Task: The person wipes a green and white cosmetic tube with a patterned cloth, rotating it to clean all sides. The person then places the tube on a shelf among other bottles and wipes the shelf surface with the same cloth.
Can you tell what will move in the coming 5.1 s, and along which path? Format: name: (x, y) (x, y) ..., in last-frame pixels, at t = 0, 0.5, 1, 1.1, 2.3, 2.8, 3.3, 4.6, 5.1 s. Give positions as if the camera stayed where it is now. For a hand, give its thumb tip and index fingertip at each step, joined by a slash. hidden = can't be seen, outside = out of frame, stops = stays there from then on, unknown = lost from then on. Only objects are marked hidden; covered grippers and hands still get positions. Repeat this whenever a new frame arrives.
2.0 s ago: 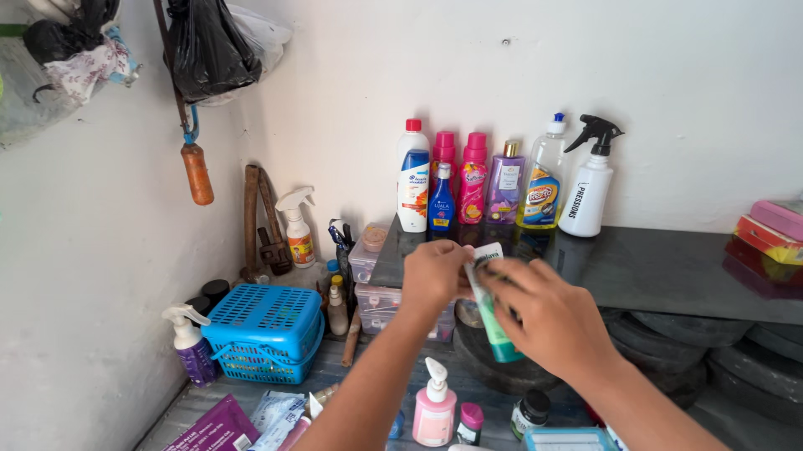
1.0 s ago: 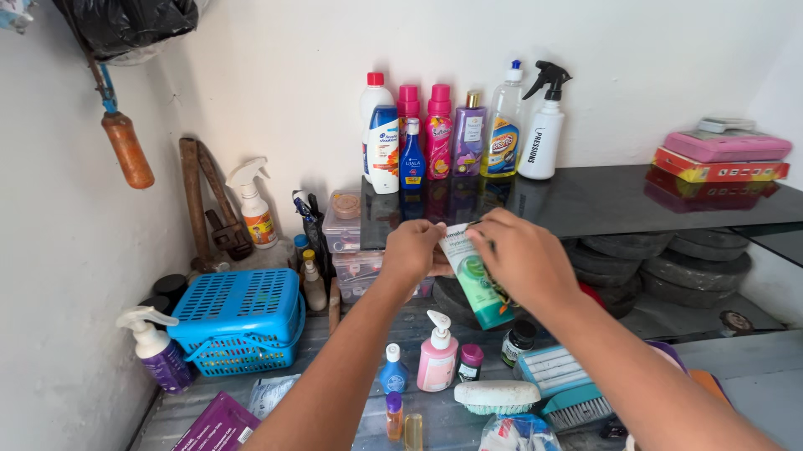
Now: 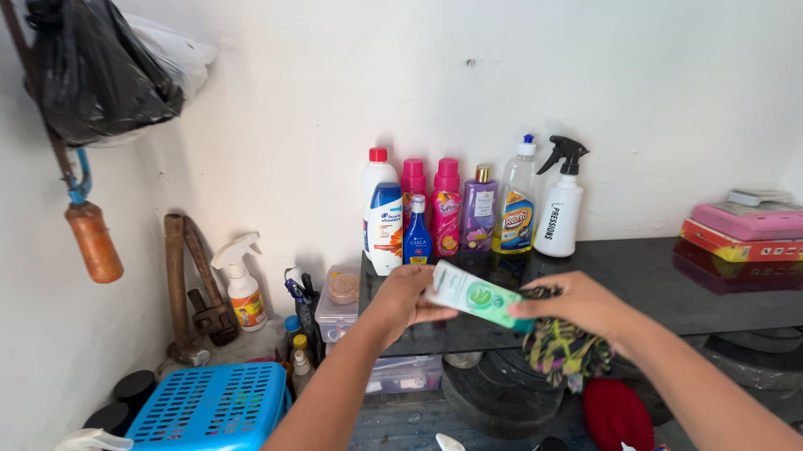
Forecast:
green and white Himalaya cosmetic tube: (481, 298) (475, 297) (477, 292) (464, 297) (528, 310) (533, 310) (529, 308) (532, 310) (539, 310)
dark patterned striped cloth: (565, 347) (512, 301) (453, 292) (462, 293) (646, 327) (527, 318) (585, 318) (586, 356) (604, 363)
left hand: (432, 271)/(445, 277) (444, 291)/(446, 289) (444, 293)/(449, 284) (444, 291)/(448, 283) (521, 355)/(505, 306) (522, 348)/(497, 311) (520, 338)/(501, 303) (521, 337)/(506, 304) (523, 338)/(508, 304)
right hand: (510, 311)/(522, 303) (493, 276)/(499, 258) (473, 312)/(454, 287) (482, 310)/(463, 283) (632, 306)/(620, 280) (551, 354)/(512, 300) (572, 286)/(549, 256) (583, 336)/(550, 288) (610, 343)/(575, 294)

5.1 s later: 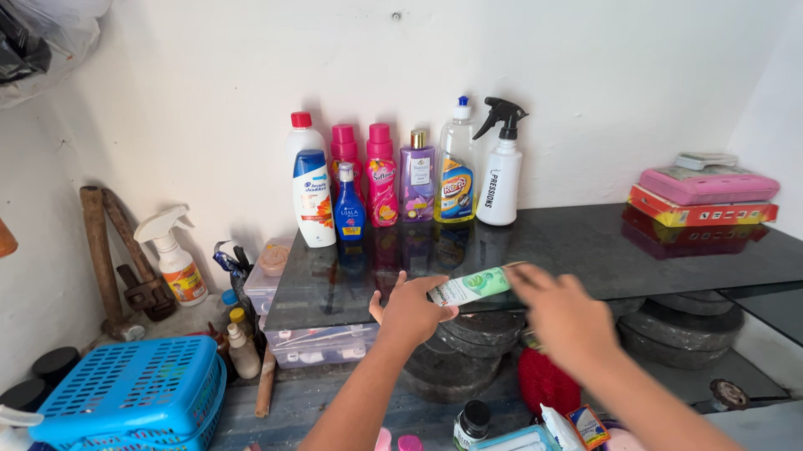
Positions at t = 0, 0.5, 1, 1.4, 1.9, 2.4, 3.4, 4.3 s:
dark patterned striped cloth: (532, 336) (505, 345) (493, 348) (497, 362) (526, 349) (480, 347) (504, 327) (545, 330)
left hand: (457, 314)/(446, 280) (455, 316)/(447, 280) (457, 314)/(447, 279) (456, 315)/(448, 280) (455, 312)/(445, 280) (456, 310)/(446, 277) (457, 311)/(447, 276) (464, 281)/(462, 280)
right hand: (538, 317)/(508, 268) (505, 324)/(472, 280) (497, 316)/(467, 272) (509, 336)/(473, 287) (528, 325)/(507, 277) (489, 315)/(458, 274) (504, 291)/(475, 256) (553, 307)/(538, 263)

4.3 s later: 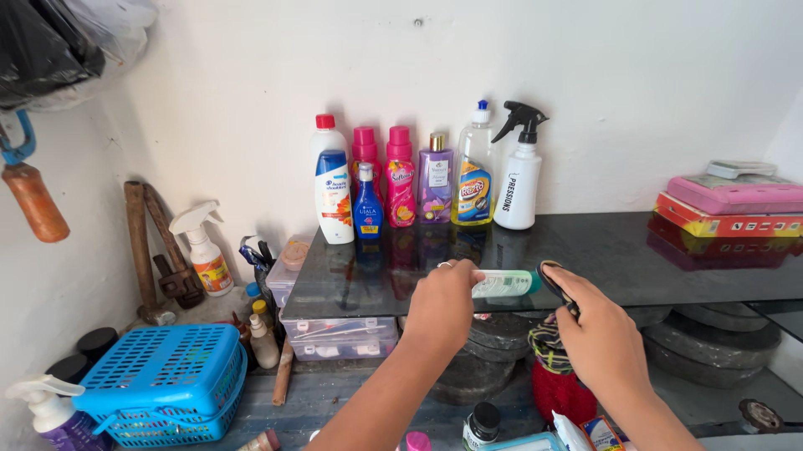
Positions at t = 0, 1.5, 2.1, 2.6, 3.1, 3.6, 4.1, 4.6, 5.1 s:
green and white Himalaya cosmetic tube: (498, 283) (434, 299) (396, 314) (412, 272) (448, 227) (445, 237) (415, 222) (402, 208) (398, 202)
dark patterned striped cloth: (552, 333) (400, 396) (472, 387) (504, 423) (495, 362) (487, 323) (457, 296) (451, 288) (450, 295)
left hand: (473, 281)/(472, 280) (373, 272)/(387, 289) (346, 267)/(355, 287) (380, 229)/(402, 248) (469, 255)/(459, 246) (451, 266)/(436, 253) (418, 246)/(407, 235) (387, 242)/(378, 230) (382, 238)/(375, 228)
right hand: (561, 311)/(548, 266) (413, 363)/(379, 292) (464, 349)/(442, 288) (445, 309)/(457, 259) (471, 275)/(493, 257) (448, 280)/(462, 259) (417, 256)/(427, 235) (405, 237)/(416, 224) (401, 231)/(413, 217)

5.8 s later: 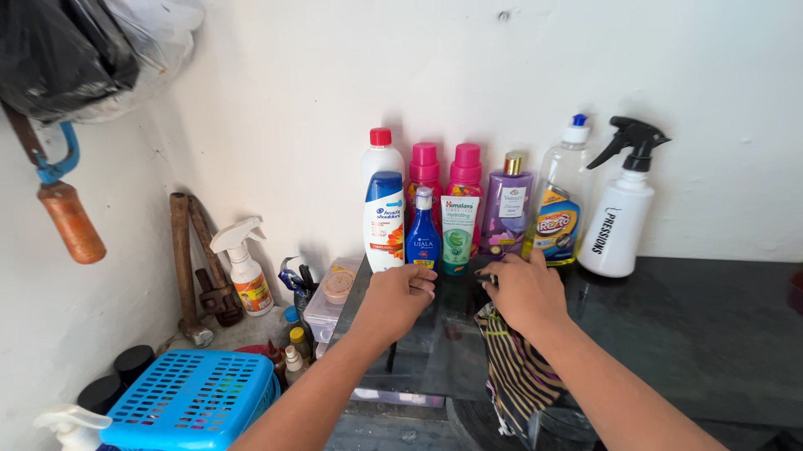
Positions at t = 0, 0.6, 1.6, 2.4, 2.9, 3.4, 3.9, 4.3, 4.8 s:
dark patterned striped cloth: (516, 361) (534, 334) (591, 353) (529, 326) (370, 349) (717, 390) (642, 338) (698, 283) (681, 296)
left hand: (427, 292)/(432, 277) (448, 345)/(455, 311) (391, 332)/(398, 318) (323, 287)/(332, 274) (317, 283)/(321, 271) (475, 319)/(482, 314) (600, 322)/(583, 295) (588, 323)/(579, 304) (605, 315)/(607, 296)
right hand: (488, 288)/(484, 275) (576, 263)/(574, 258) (611, 302)/(642, 337) (489, 314)/(502, 292) (362, 355)/(333, 344) (732, 398)/(686, 366) (603, 368)/(589, 340) (681, 296)/(672, 282) (661, 293)/(651, 282)

